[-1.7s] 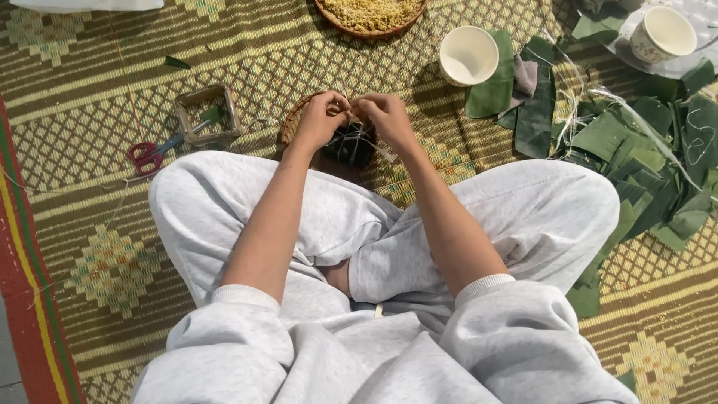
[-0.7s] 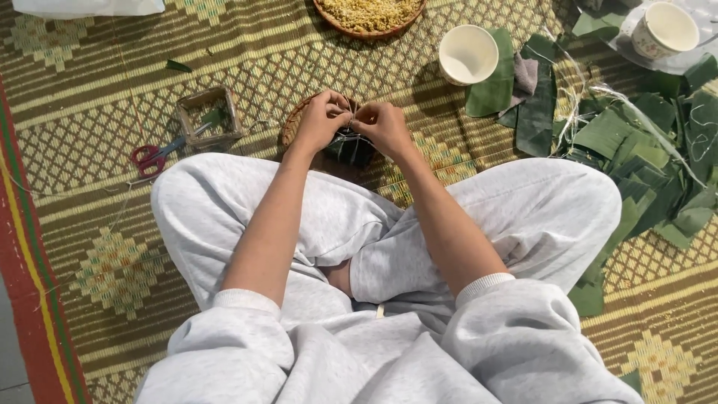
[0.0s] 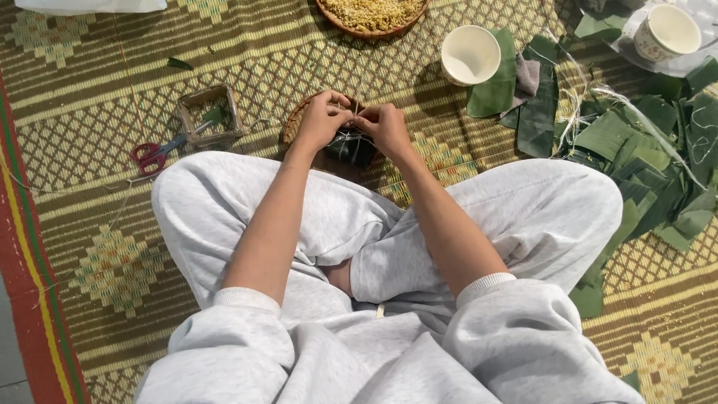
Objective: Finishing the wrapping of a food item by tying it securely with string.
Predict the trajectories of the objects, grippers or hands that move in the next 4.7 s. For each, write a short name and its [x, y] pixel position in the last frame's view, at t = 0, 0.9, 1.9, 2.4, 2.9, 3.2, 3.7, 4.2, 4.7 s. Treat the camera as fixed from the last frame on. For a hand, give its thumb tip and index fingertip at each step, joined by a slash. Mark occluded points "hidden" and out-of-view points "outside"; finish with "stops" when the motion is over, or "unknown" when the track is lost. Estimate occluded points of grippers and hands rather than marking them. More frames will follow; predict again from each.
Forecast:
left hand: [350, 116]/[349, 106] [353, 119]/[349, 122] [350, 119]/[342, 125] [341, 116]/[335, 122] [349, 100]/[350, 112] [351, 100]/[353, 114] [361, 104]/[358, 111] [352, 103]/[348, 108] [350, 94]/[352, 99]
right hand: [354, 122]/[355, 120] [371, 130]/[369, 132] [365, 123]/[363, 125] [373, 130]/[369, 137] [372, 131]/[371, 140] [372, 132]/[371, 140] [365, 135]/[369, 143] [366, 142]/[371, 151] [368, 141]/[373, 150]

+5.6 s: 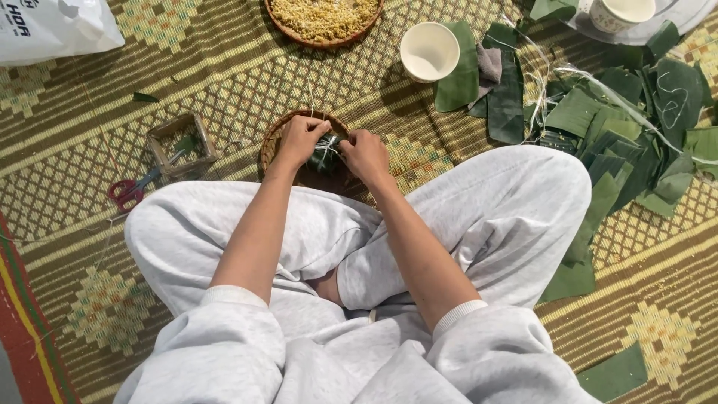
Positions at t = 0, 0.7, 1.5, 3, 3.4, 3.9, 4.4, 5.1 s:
left hand: [328, 125]/[331, 130] [319, 137]/[316, 146] [324, 125]/[324, 144] [323, 124]/[319, 142] [326, 123]/[323, 141] [322, 121]/[324, 133] [318, 122]/[319, 136] [317, 135]/[322, 127]
right hand: [342, 147]/[349, 157] [329, 119]/[323, 118] [326, 127]/[323, 119] [341, 136]/[340, 139] [327, 139]/[325, 134] [327, 139]/[321, 130] [324, 134]/[319, 134] [319, 136]/[316, 135]

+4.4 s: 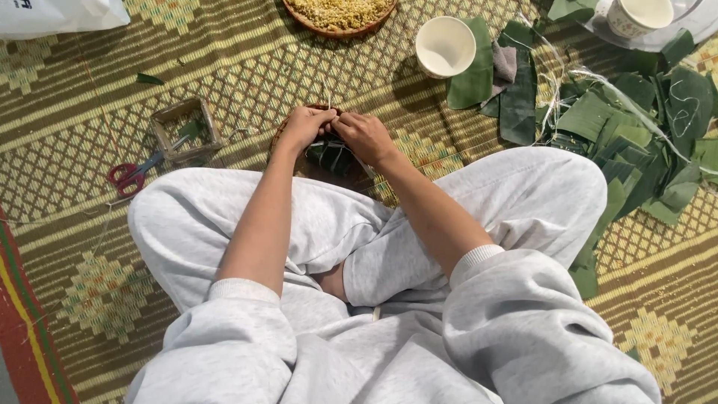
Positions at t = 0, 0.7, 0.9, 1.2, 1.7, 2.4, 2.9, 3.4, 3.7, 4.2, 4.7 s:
white tying string: [331, 139] [335, 140] [337, 139] [334, 135] [333, 135] [334, 135] [339, 135] [340, 136] [346, 139] [350, 142] [350, 148]
left hand: [334, 113]/[333, 128] [332, 126]/[337, 119] [335, 131]/[337, 119] [333, 129]/[333, 118] [328, 131]/[330, 122] [324, 130]/[320, 123] [332, 135]/[331, 133] [333, 130]/[331, 129] [335, 136]/[336, 136] [339, 141]/[340, 144] [340, 147]/[339, 153]
right hand: [339, 125]/[334, 125] [335, 127]/[332, 126] [338, 127]/[336, 122] [336, 125]/[333, 121] [333, 124]/[331, 121] [333, 127]/[335, 131] [334, 125]/[336, 131] [338, 123]/[340, 125] [354, 121]/[358, 123] [364, 127]/[369, 127] [369, 137]/[373, 141]

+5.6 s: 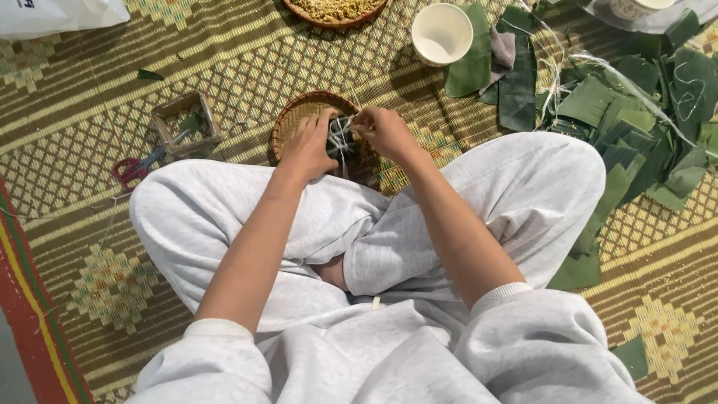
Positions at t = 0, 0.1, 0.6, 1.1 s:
green leaf-wrapped parcel: [338, 138] [332, 128] [330, 121] [325, 125]
white tying string: [341, 135] [337, 128] [334, 119] [329, 125]
left hand: [332, 161]/[332, 117] [326, 149]/[336, 107] [339, 139]/[320, 101] [323, 152]/[315, 101]
right hand: [359, 129]/[357, 125] [362, 126]/[362, 116] [357, 121]/[355, 113] [336, 124]/[340, 121]

